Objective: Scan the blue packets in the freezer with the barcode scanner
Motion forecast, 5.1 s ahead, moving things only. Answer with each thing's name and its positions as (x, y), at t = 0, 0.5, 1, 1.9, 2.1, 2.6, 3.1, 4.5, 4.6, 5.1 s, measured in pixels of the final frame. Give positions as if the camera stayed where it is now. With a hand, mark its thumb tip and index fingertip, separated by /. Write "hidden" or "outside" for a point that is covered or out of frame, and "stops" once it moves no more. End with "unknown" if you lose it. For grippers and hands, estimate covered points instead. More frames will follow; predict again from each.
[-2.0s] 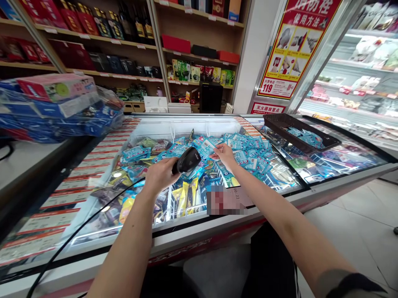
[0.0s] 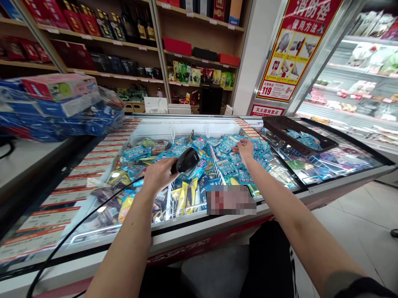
black barcode scanner: (186, 161) (178, 156) (175, 155) (175, 155) (176, 156) (186, 161) (192, 160) (182, 158) (182, 158) (175, 155)
blue packet: hidden hidden (195, 158) (195, 156) (197, 156) (213, 147) (210, 152) (236, 142) (236, 142) hidden
left hand: (176, 171)/(178, 162) (171, 167)/(170, 158) (169, 166)/(166, 159) (169, 166)/(166, 159) (170, 167)/(167, 159) (177, 171)/(178, 162) (183, 171)/(183, 162) (174, 168)/(173, 160) (174, 168)/(173, 160) (169, 165)/(167, 158)
right hand: (238, 142)/(240, 139) (229, 143)/(227, 141) (203, 166)/(206, 153) (193, 161)/(202, 154) (196, 162)/(203, 155) (215, 151)/(218, 146) (210, 157)/(217, 155) (240, 144)/(242, 140) (241, 143)/(241, 140) (196, 161)/(200, 163)

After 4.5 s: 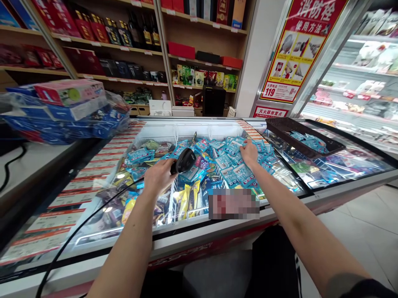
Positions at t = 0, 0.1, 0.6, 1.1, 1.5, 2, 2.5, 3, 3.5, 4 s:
black barcode scanner: (185, 161) (185, 161) (178, 158) (180, 158) (194, 165) (196, 167) (198, 168) (198, 168) (189, 163) (178, 157)
blue packet: hidden hidden (193, 164) (198, 165) (214, 153) (214, 154) (213, 154) (213, 154) (221, 149) hidden
left hand: (176, 171)/(176, 163) (176, 171)/(176, 163) (172, 168)/(170, 160) (173, 169)/(171, 161) (183, 174)/(185, 165) (185, 176)/(188, 167) (187, 176)/(190, 168) (187, 176)/(190, 167) (179, 172)/(181, 164) (172, 167)/(171, 159)
right hand: (243, 147)/(245, 142) (244, 145)/(244, 142) (199, 164)/(202, 165) (197, 174)/(203, 161) (217, 158)/(219, 150) (217, 158)/(220, 152) (217, 158)/(220, 152) (217, 158)/(219, 151) (225, 151)/(227, 143) (225, 149)/(225, 145)

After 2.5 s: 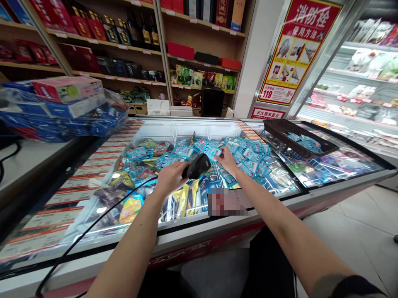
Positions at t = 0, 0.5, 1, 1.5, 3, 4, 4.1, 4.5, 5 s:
black barcode scanner: (198, 166) (198, 166) (189, 162) (178, 155) (186, 160) (192, 164) (192, 164) (189, 162) (173, 155)
blue packet: (213, 153) (212, 153) (220, 148) hidden hidden hidden hidden hidden hidden
blue packet: hidden hidden hidden hidden (204, 152) (213, 151) (213, 151) (214, 149) (230, 145)
left hand: (186, 174)/(190, 167) (186, 174)/(189, 166) (179, 170)/(181, 163) (172, 166)/(171, 158) (176, 170)/(177, 162) (181, 173)/(183, 165) (181, 173)/(183, 165) (178, 171)/(180, 163) (168, 165)/(165, 158)
right hand: (216, 157)/(219, 151) (216, 158)/(219, 150) (224, 151)/(226, 142) (224, 149)/(224, 144) (207, 149)/(210, 149) (219, 150)/(221, 149) (219, 150)/(221, 150) (221, 148)/(223, 146) (237, 144)/(236, 141)

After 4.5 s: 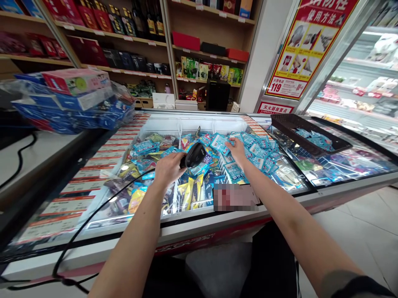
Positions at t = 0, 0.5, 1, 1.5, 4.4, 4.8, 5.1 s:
black barcode scanner: (194, 156) (179, 148) (168, 147) (150, 152) (198, 158) (180, 154) (178, 154)
blue packet: (220, 143) (236, 140) hidden hidden hidden hidden hidden
blue packet: hidden (179, 160) (179, 160) (176, 158) hidden (218, 143) (226, 140)
left hand: (184, 165)/(185, 157) (174, 158)/(171, 151) (164, 157)/(160, 151) (149, 164)/(141, 157) (188, 167)/(190, 160) (173, 164)/(173, 156) (170, 164)/(169, 156)
right hand: (227, 142)/(229, 141) (243, 139)/(242, 136) (217, 145)/(216, 145) (182, 154)/(180, 147) unknown

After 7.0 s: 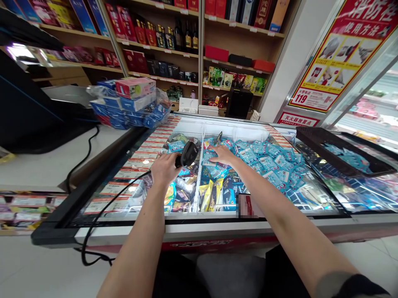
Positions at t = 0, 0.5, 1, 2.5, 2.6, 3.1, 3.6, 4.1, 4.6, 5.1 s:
black barcode scanner: (188, 154) (212, 160) (229, 162) (230, 163) (229, 162) (206, 160) (165, 162) (154, 158) (170, 162) (197, 162)
blue packet: (210, 155) (239, 149) (245, 151) (246, 151) (246, 151) (246, 148) hidden hidden hidden hidden
blue packet: (176, 146) (176, 146) (176, 146) (176, 146) (176, 146) (176, 146) (176, 146) (176, 148) (195, 154) (217, 151)
left hand: (180, 163)/(180, 157) (202, 168)/(204, 160) (221, 168)/(222, 162) (220, 169)/(223, 162) (219, 169)/(221, 162) (198, 168)/(199, 161) (158, 170)/(157, 162) (147, 168)/(145, 162) (161, 171)/(161, 163) (186, 170)/(188, 164)
right hand: (211, 160)/(210, 150) (242, 154)/(244, 153) (250, 156)/(251, 152) (250, 155)/(252, 151) (250, 155)/(252, 149) (250, 152)/(254, 146) (227, 151)/(228, 145) (179, 155)/(178, 143) (203, 161)/(197, 154) (220, 159)/(222, 146)

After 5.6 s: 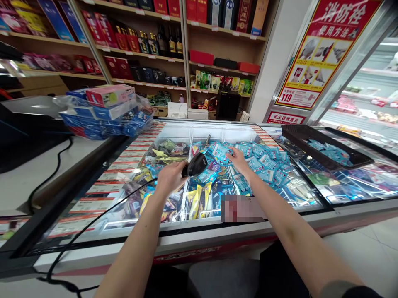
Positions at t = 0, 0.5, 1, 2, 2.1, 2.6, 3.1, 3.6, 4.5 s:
black barcode scanner: (196, 165) (197, 166) (199, 168) (185, 165) (186, 165) (185, 165) (186, 166) (193, 168) (198, 169)
blue packet: hidden hidden hidden (205, 160) (205, 160) (204, 159) (213, 153) stops
left hand: (186, 174)/(187, 166) (188, 175)/(189, 169) (188, 175)/(190, 169) (176, 174)/(177, 166) (175, 174)/(177, 166) (175, 174)/(177, 167) (176, 174)/(178, 167) (183, 176)/(185, 168) (188, 176)/(190, 169)
right hand: (226, 153)/(226, 149) (226, 154)/(227, 149) (226, 153)/(227, 149) (232, 150)/(229, 146) (221, 154)/(217, 149) (208, 164)/(206, 154) (217, 156)/(217, 149) (220, 154)/(221, 150) (220, 156)/(221, 150)

